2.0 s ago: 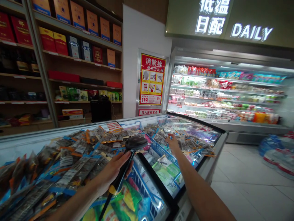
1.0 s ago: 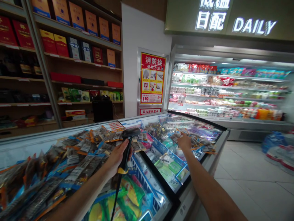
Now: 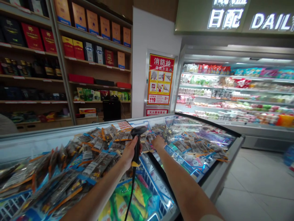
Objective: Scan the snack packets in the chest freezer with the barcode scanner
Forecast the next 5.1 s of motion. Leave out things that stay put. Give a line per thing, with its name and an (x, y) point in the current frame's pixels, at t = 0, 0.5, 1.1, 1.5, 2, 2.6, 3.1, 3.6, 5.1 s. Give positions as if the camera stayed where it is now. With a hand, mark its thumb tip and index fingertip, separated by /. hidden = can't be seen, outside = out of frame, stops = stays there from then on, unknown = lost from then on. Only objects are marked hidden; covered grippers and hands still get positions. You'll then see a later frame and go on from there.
black and yellow barcode scanner: (137, 140) (139, 140) (147, 143) (148, 146) (149, 148) (152, 150) (154, 149) (152, 146) (142, 142)
clear snack packet with blue and orange edges: (150, 142) (154, 141) (167, 137) (170, 140) (173, 141) (174, 143) (172, 143) hidden hidden
left hand: (138, 136)/(141, 146) (143, 136)/(143, 147) (150, 142)/(149, 152) (151, 144)/(149, 155) (151, 147)/(150, 156) (153, 149)/(151, 156) (157, 149)/(155, 156) (152, 141)/(155, 149) (142, 138)/(146, 143)
right hand: (153, 141)/(155, 139) (158, 142)/(161, 142) (171, 136)/(170, 136) (174, 138)/(172, 137) (178, 139)/(177, 137) (178, 140)/(177, 138) (175, 140)/(175, 139) unknown

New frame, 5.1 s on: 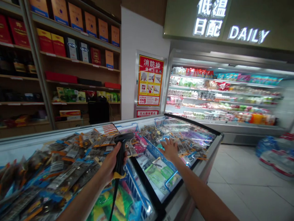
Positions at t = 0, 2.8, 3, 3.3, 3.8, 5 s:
black and yellow barcode scanner: (122, 147) hidden (126, 152) (132, 151) (133, 150) (139, 145)

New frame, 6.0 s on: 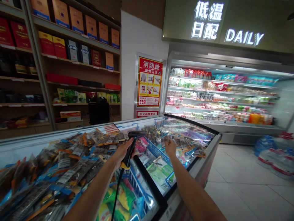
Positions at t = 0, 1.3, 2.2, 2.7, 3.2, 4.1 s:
black and yellow barcode scanner: (132, 142) (106, 132) (126, 142) (127, 142) (127, 143) (131, 151)
left hand: (134, 138)/(136, 148) (106, 125)/(114, 133) (129, 138)/(130, 146) (128, 138)/(131, 144) (129, 139)/(130, 147) (133, 147)/(134, 158)
right hand: (167, 142)/(166, 140) (89, 184)/(89, 169) (160, 145)/(160, 142) (179, 143)/(181, 136) (178, 140)/(183, 136) (159, 140)/(163, 140)

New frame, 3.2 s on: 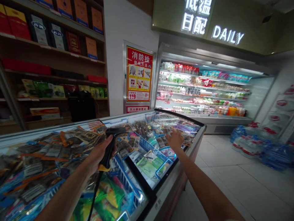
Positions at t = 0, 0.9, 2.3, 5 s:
black and yellow barcode scanner: (112, 141) (116, 149) (107, 148) (94, 149)
clear snack packet with blue and orange edges: hidden (146, 136) (161, 133) hidden
left hand: (114, 136)/(115, 145) (118, 144)/(120, 157) (110, 142)/(112, 151) (96, 144)/(99, 153)
right hand: (167, 134)/(172, 130) (149, 135)/(152, 134) (159, 136)/(162, 132) (161, 135)/(165, 132)

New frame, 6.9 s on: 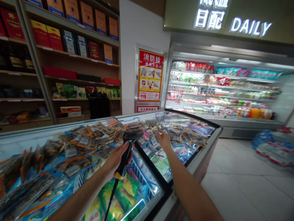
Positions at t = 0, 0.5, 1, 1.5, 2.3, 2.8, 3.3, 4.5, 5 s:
black and yellow barcode scanner: (129, 145) (134, 147) (133, 146) (129, 145) (120, 142) (121, 142) (125, 143) (129, 139) (120, 142)
clear snack packet with blue and orange edges: (153, 135) (156, 136) (155, 135) (156, 136) (180, 132) hidden hidden hidden hidden
clear snack packet with blue and orange edges: hidden hidden hidden hidden hidden hidden (150, 130) (152, 132) (162, 132)
left hand: (130, 141)/(132, 149) (134, 144)/(138, 151) (132, 142)/(138, 148) (130, 141)/(132, 149) (121, 137)/(125, 144) (122, 138)/(125, 144) (127, 139)/(129, 147) (128, 135)/(133, 142) (121, 138)/(124, 144)
right hand: (158, 134)/(157, 131) (160, 134)/(159, 130) (160, 134)/(159, 129) (161, 135)/(159, 132) (184, 132)/(183, 129) (157, 134)/(157, 133) (149, 140)/(150, 136) (154, 137)/(153, 135) (167, 135)/(167, 132)

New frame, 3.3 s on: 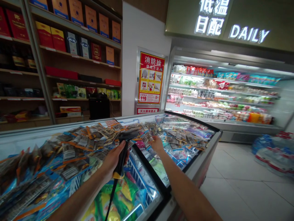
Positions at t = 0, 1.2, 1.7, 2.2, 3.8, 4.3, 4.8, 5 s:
black and yellow barcode scanner: (124, 145) (128, 142) (119, 145) (117, 143) (117, 144) (128, 144) (131, 144) (128, 145)
clear snack packet with blue and orange edges: (150, 133) (152, 135) (162, 135) hidden hidden hidden hidden hidden
clear snack packet with blue and orange edges: hidden hidden hidden hidden (140, 146) (155, 140) (159, 138) (160, 137)
left hand: (126, 141)/(128, 150) (127, 137)/(132, 145) (120, 140)/(124, 146) (119, 139)/(121, 148) (119, 139)/(122, 150) (130, 139)/(132, 149) stops
right hand: (149, 142)/(150, 139) (154, 140)/(153, 137) (167, 138)/(167, 135) (161, 141)/(163, 138) (138, 150)/(146, 151) (155, 138)/(157, 137) unknown

